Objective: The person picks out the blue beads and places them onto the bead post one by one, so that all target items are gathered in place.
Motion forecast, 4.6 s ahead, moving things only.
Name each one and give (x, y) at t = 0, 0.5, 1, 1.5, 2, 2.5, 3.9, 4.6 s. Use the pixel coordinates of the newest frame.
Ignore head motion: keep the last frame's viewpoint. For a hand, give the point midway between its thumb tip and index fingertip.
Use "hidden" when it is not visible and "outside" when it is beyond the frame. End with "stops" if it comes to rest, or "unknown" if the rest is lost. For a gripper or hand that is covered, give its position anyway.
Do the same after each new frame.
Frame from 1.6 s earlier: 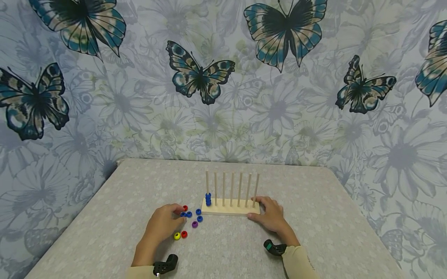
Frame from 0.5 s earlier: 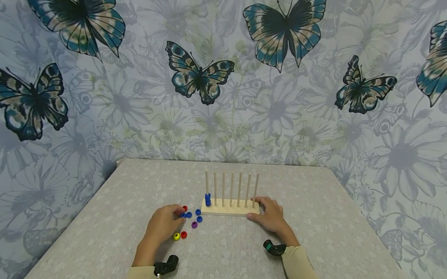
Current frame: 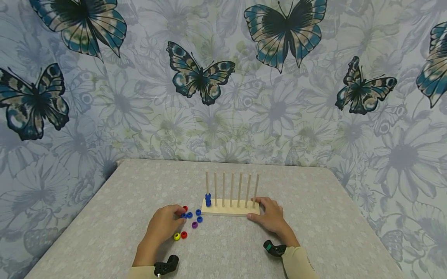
blue bead: (185, 215) (185, 214) (185, 209) (182, 203) (180, 197) (179, 193) (189, 172) (198, 168)
left hand: (180, 216) (181, 214) (182, 209) (178, 202) (176, 197) (175, 192) (184, 172) (194, 168)

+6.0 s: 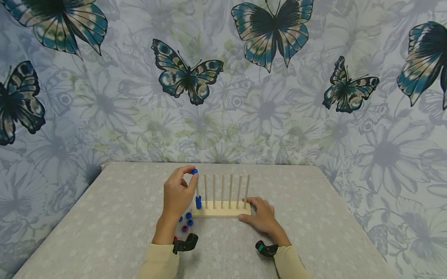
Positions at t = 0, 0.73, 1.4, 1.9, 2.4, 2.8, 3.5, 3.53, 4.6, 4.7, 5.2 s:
blue bead: (195, 171) (196, 173) (196, 174) (197, 175) (197, 175) (197, 175) (198, 196) stops
left hand: (191, 171) (192, 172) (193, 173) (193, 174) (193, 174) (193, 174) (192, 173) (192, 173) (184, 173) (183, 174) (171, 182)

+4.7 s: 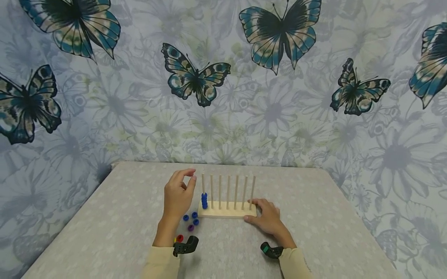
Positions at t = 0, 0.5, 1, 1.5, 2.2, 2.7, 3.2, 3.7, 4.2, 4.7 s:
left hand: (189, 174) (178, 181) (178, 192) (176, 196) (175, 200) (178, 203) (180, 208) (181, 214) (182, 216) (182, 218)

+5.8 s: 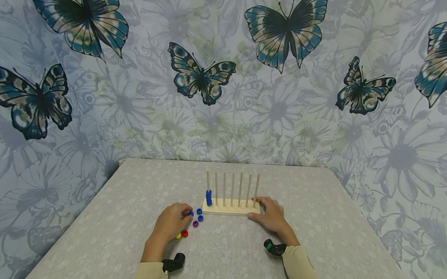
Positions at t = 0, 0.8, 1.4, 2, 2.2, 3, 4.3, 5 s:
blue bead: (191, 213) (191, 214) (190, 210) (191, 209) (191, 209) (192, 203) (198, 179) (202, 172)
left hand: (187, 214) (187, 214) (187, 211) (187, 210) (187, 209) (188, 203) (194, 179) (198, 172)

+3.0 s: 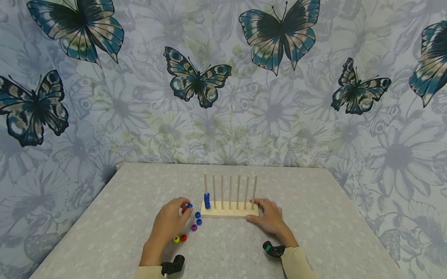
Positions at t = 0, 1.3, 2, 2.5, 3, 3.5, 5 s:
blue bead: (189, 206) (195, 182) (199, 175) (201, 172) (203, 172) (205, 173) (204, 175)
left hand: (186, 206) (191, 182) (195, 175) (198, 172) (199, 172) stops

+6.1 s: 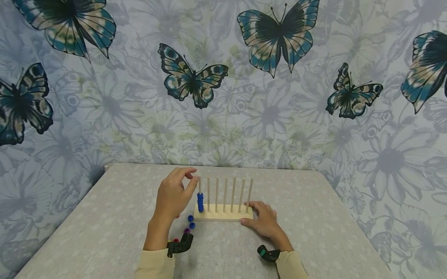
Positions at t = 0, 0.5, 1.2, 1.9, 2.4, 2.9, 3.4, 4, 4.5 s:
left hand: (192, 174) (189, 174) (187, 189) (183, 198) (183, 202) (187, 210) (189, 221) (189, 225) (190, 225)

